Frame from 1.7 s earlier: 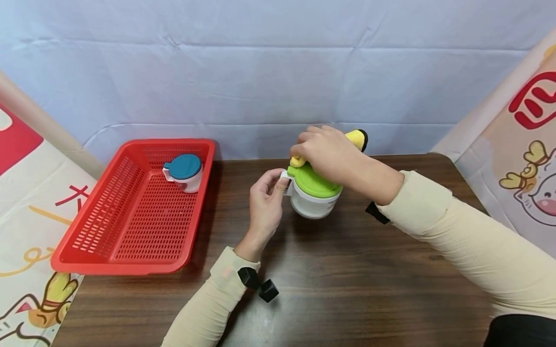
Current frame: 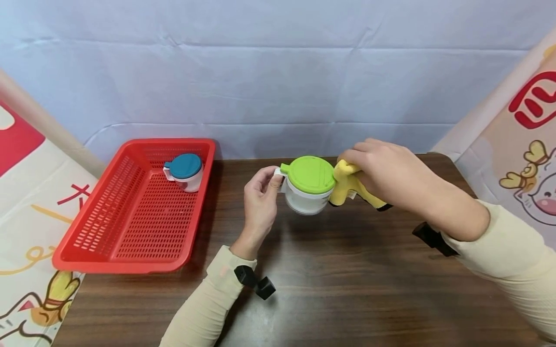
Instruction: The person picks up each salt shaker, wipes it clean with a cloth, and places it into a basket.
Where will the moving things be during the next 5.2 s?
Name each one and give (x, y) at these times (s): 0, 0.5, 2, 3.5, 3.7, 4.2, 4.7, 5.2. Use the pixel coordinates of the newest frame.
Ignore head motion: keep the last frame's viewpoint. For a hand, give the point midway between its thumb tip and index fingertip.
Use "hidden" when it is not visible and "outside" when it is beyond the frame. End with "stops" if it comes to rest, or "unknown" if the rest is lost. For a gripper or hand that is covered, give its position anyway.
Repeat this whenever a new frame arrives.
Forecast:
yellow cloth with black trim: (354, 186) (352, 184) (319, 152) (300, 158) (308, 151) (355, 170) (374, 194) (365, 193)
right hand: (357, 173) (359, 166) (324, 149) (309, 156) (318, 150) (351, 146) (367, 176) (357, 178)

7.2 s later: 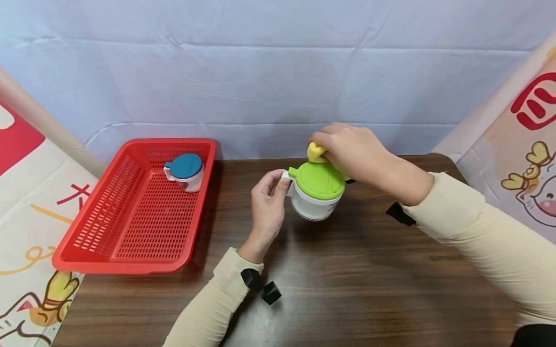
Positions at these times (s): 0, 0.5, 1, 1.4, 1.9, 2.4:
yellow cloth with black trim: (317, 152) (305, 157) (301, 159) (302, 163) (317, 154) (367, 165)
right hand: (323, 152) (310, 157) (311, 155) (311, 160) (326, 156) (370, 131)

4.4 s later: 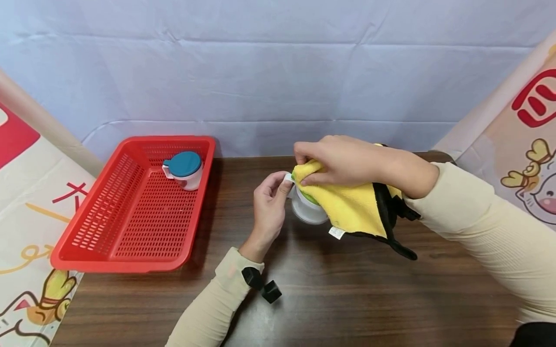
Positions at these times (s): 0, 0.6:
right hand: (311, 177) (319, 167)

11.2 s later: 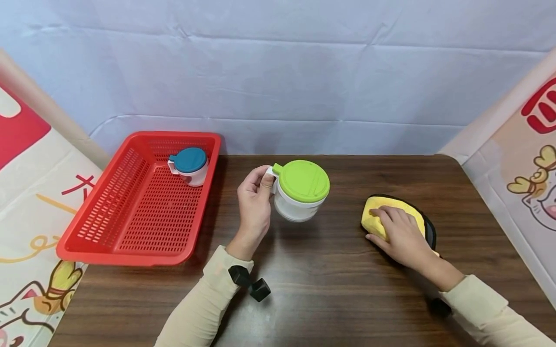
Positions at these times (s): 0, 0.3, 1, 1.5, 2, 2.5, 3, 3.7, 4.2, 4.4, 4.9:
salt shaker with green lid: (301, 191) (295, 192) (257, 211) (233, 200) (202, 177) (186, 166) (184, 168) (180, 176) (180, 181) (181, 183) (182, 190)
left hand: (281, 170) (275, 171) (239, 187) (218, 173) (185, 151) (175, 143) (173, 147) (171, 157) (171, 166) (170, 170) (171, 178)

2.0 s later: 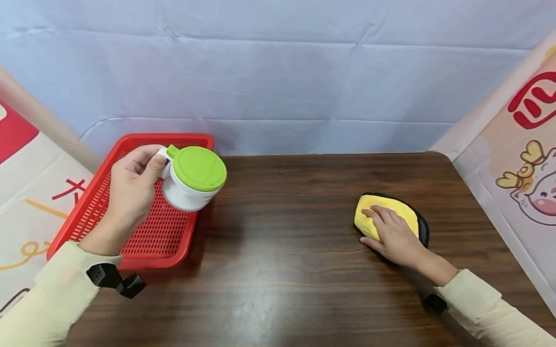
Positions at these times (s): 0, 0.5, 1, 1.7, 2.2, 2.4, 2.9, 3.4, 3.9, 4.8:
salt shaker with green lid: (194, 178) (178, 168) (176, 170) (173, 178) (173, 183) (174, 185) (175, 192) (172, 194) (166, 196) (173, 196)
left hand: (177, 153) (167, 145) (165, 149) (163, 159) (164, 168) (162, 172) (164, 180) (160, 182) (155, 188) (162, 191)

